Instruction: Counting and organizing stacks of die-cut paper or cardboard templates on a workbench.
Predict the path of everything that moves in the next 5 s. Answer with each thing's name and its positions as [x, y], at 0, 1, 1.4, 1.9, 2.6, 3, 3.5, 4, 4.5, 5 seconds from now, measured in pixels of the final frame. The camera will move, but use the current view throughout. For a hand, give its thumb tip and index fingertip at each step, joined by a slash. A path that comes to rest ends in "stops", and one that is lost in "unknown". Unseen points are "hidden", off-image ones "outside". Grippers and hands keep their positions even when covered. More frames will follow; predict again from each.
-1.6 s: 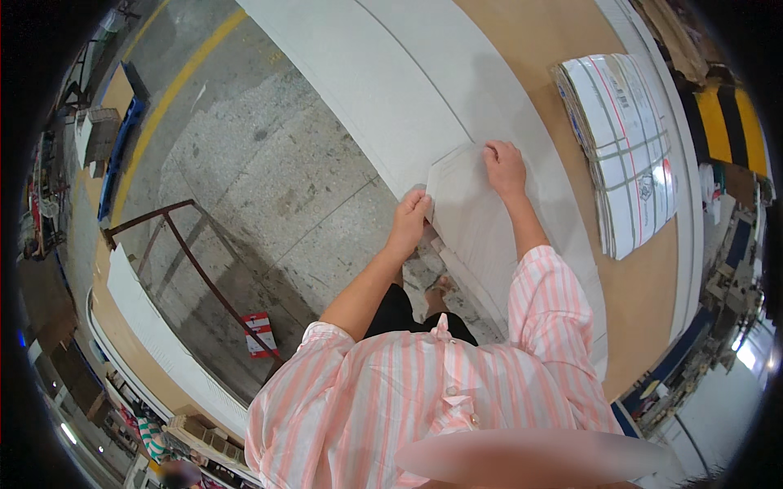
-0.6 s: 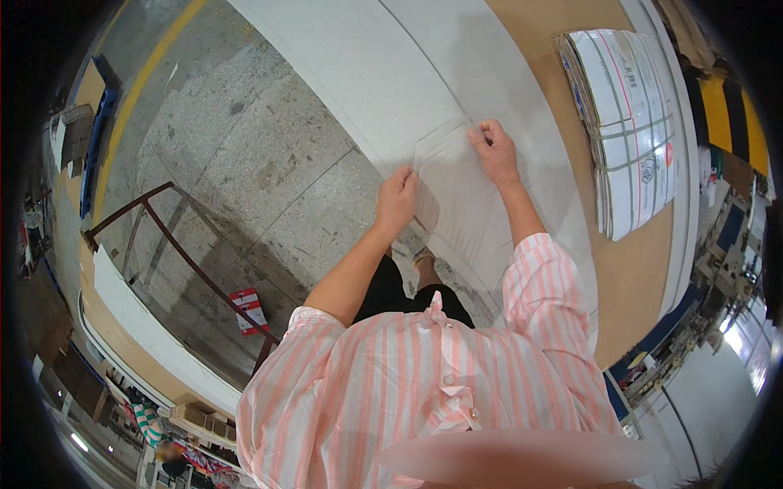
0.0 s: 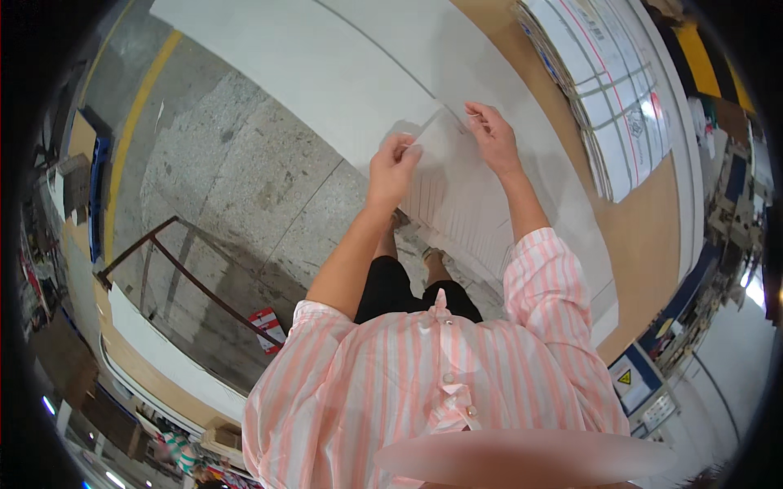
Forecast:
stack of die-cut cardboard blanks with red-striped printed faces: [455, 189] [487, 234] [504, 238] [487, 232] stops
stack of pale die-cut cardboard blanks: hidden [592, 297] [595, 278] [600, 277] [598, 281] [590, 265] [589, 262] [588, 263] [596, 272] [587, 261]
left hand: [417, 152]/[412, 143] [448, 243]/[445, 229] [482, 269]/[473, 250] [455, 251]/[444, 231] [464, 245]/[454, 230] [466, 245]/[458, 233] [466, 244]/[458, 231] [464, 245]/[455, 231] [463, 244]/[454, 229] [466, 245]/[458, 235]
right hand: [469, 119]/[471, 106] [577, 252]/[578, 244] [573, 252]/[567, 242] [569, 259]/[568, 254] [580, 240]/[579, 233] [589, 213]/[589, 210] [591, 212]/[593, 216] [593, 214]/[593, 211] [603, 232]/[603, 232] [596, 237]/[596, 236]

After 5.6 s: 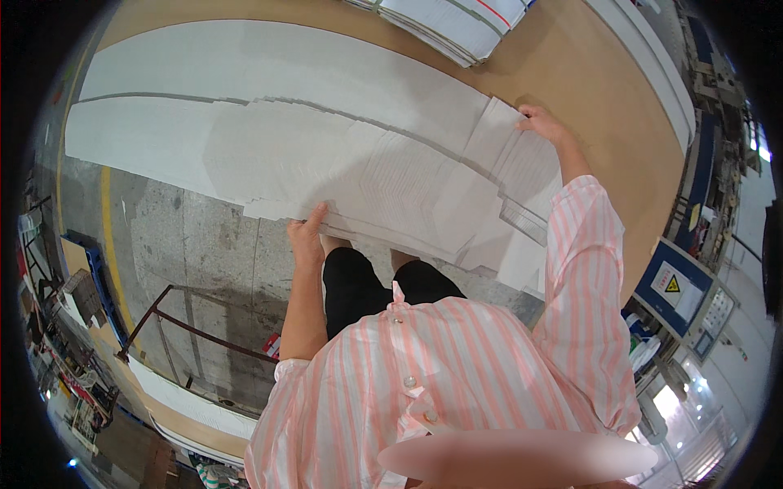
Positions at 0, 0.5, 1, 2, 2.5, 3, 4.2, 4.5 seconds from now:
stack of die-cut cardboard blanks with red-striped printed faces: [355, 174] [366, 170] [322, 161] [315, 161] [316, 166] [306, 166] [316, 162] [350, 176]
stack of pale die-cut cardboard blanks: [517, 153] [533, 184] stops
left hand: [322, 205]/[320, 197] [322, 200]/[331, 197] [350, 197]/[362, 206] [346, 206]/[348, 234] [316, 219]/[318, 235] [248, 173]/[233, 155] [236, 142]/[244, 137] [230, 138]/[235, 134]
right hand: [516, 126]/[520, 121] [498, 110]/[498, 94] [299, 92]/[297, 83] [320, 108]/[319, 101] [338, 101]/[339, 89] [378, 131]/[378, 123] [372, 192]/[368, 172] [370, 232]/[369, 216]

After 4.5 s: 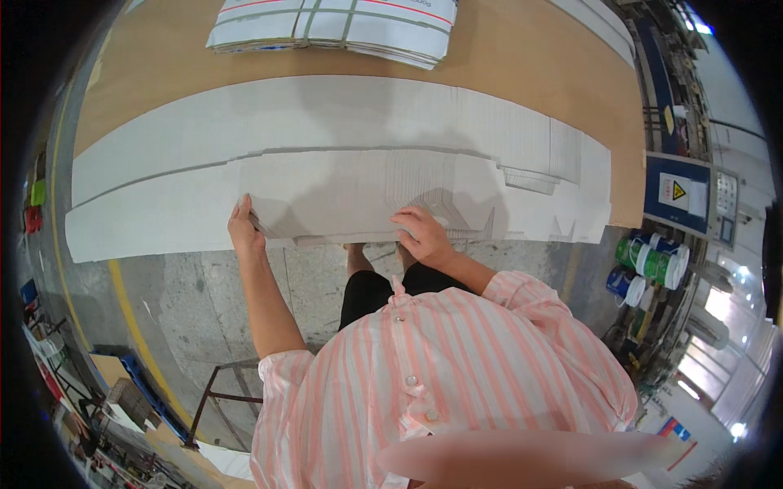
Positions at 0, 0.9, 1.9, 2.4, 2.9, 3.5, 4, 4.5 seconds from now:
stack of die-cut cardboard blanks with red-striped printed faces: [367, 193] [344, 194] [347, 198] [396, 198] [401, 190] [422, 190] [421, 191] [415, 188]
left hand: [246, 197]/[248, 193] [259, 205]/[269, 200] [269, 224]/[264, 215] [327, 216]/[319, 205] [321, 200]/[323, 197] [357, 212]/[348, 207] [356, 209]/[352, 207] [341, 203]/[342, 199]
right hand: [402, 234]/[397, 220] [429, 207]/[425, 195] [435, 217]/[429, 206] [447, 219]/[442, 209] [456, 219]/[451, 209] [473, 222]/[470, 215] [489, 233]/[487, 227] [482, 230]/[478, 223]

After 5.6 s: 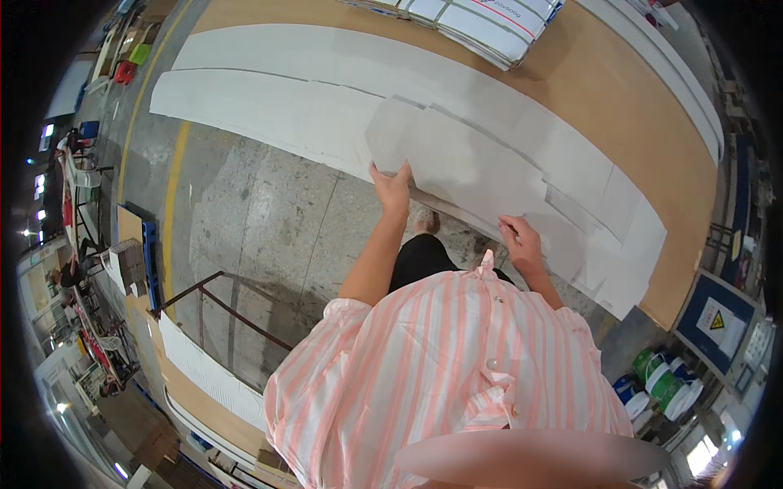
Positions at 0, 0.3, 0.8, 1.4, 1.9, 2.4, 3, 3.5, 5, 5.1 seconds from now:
stack of die-cut cardboard blanks with red-striped printed faces: [459, 165] [480, 175] [479, 181] [480, 179] [478, 178] [478, 177] [495, 183] [498, 188] [544, 195] [509, 196]
left hand: [399, 163]/[381, 160] [408, 160]/[425, 157] [420, 165]/[421, 165] [425, 172]/[419, 164] [435, 180]/[428, 181] [431, 176]/[426, 176] [429, 171]/[430, 174] [447, 200]/[468, 189] [541, 240]/[535, 219] [492, 215]/[488, 203]
right hand: [506, 228]/[504, 219] [539, 234]/[538, 225] [588, 242]/[601, 233] stops

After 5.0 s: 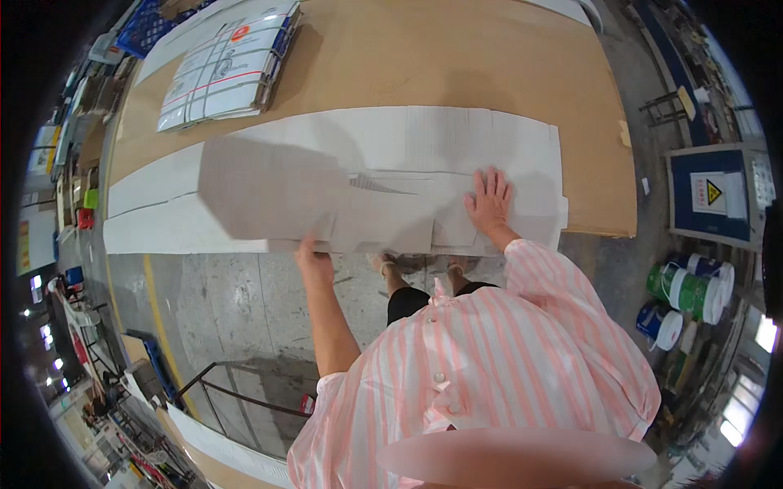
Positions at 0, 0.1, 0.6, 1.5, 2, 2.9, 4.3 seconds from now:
stack of die-cut cardboard blanks with red-striped printed faces: [300, 196] [316, 208] [519, 185] [299, 181] [502, 186] [507, 201] [348, 212]
left hand: [318, 234]/[312, 218] [302, 233]/[303, 224] [479, 231]/[487, 198] [341, 216]/[332, 212] [470, 228]/[468, 196] [484, 234]/[483, 208] [302, 231]/[307, 230]

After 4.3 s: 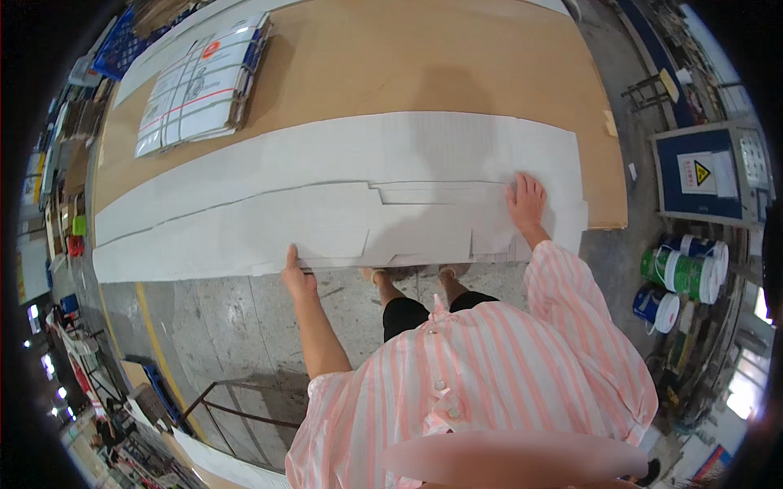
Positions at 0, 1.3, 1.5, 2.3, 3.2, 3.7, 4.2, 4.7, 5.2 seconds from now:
stack of die-cut cardboard blanks with red-striped printed faces: [336, 224] [331, 225] [331, 222] [359, 215] [358, 210] [360, 210] [375, 212] [363, 214] [354, 212]
left hand: [291, 247]/[297, 244] [296, 252]/[295, 248] [305, 248]/[299, 245] [296, 240]/[299, 234] [312, 242]/[306, 239] [324, 248]/[346, 231] [369, 241]/[372, 242] [360, 240]/[351, 236] [309, 234]/[315, 228]
right hand: [507, 192]/[518, 173] [523, 193]/[534, 175] [519, 208]/[534, 189] [524, 203]/[540, 184] [526, 206]/[539, 187] [526, 205]/[541, 186] [517, 211]/[531, 188] [514, 212]/[526, 189] [521, 210]/[531, 188]

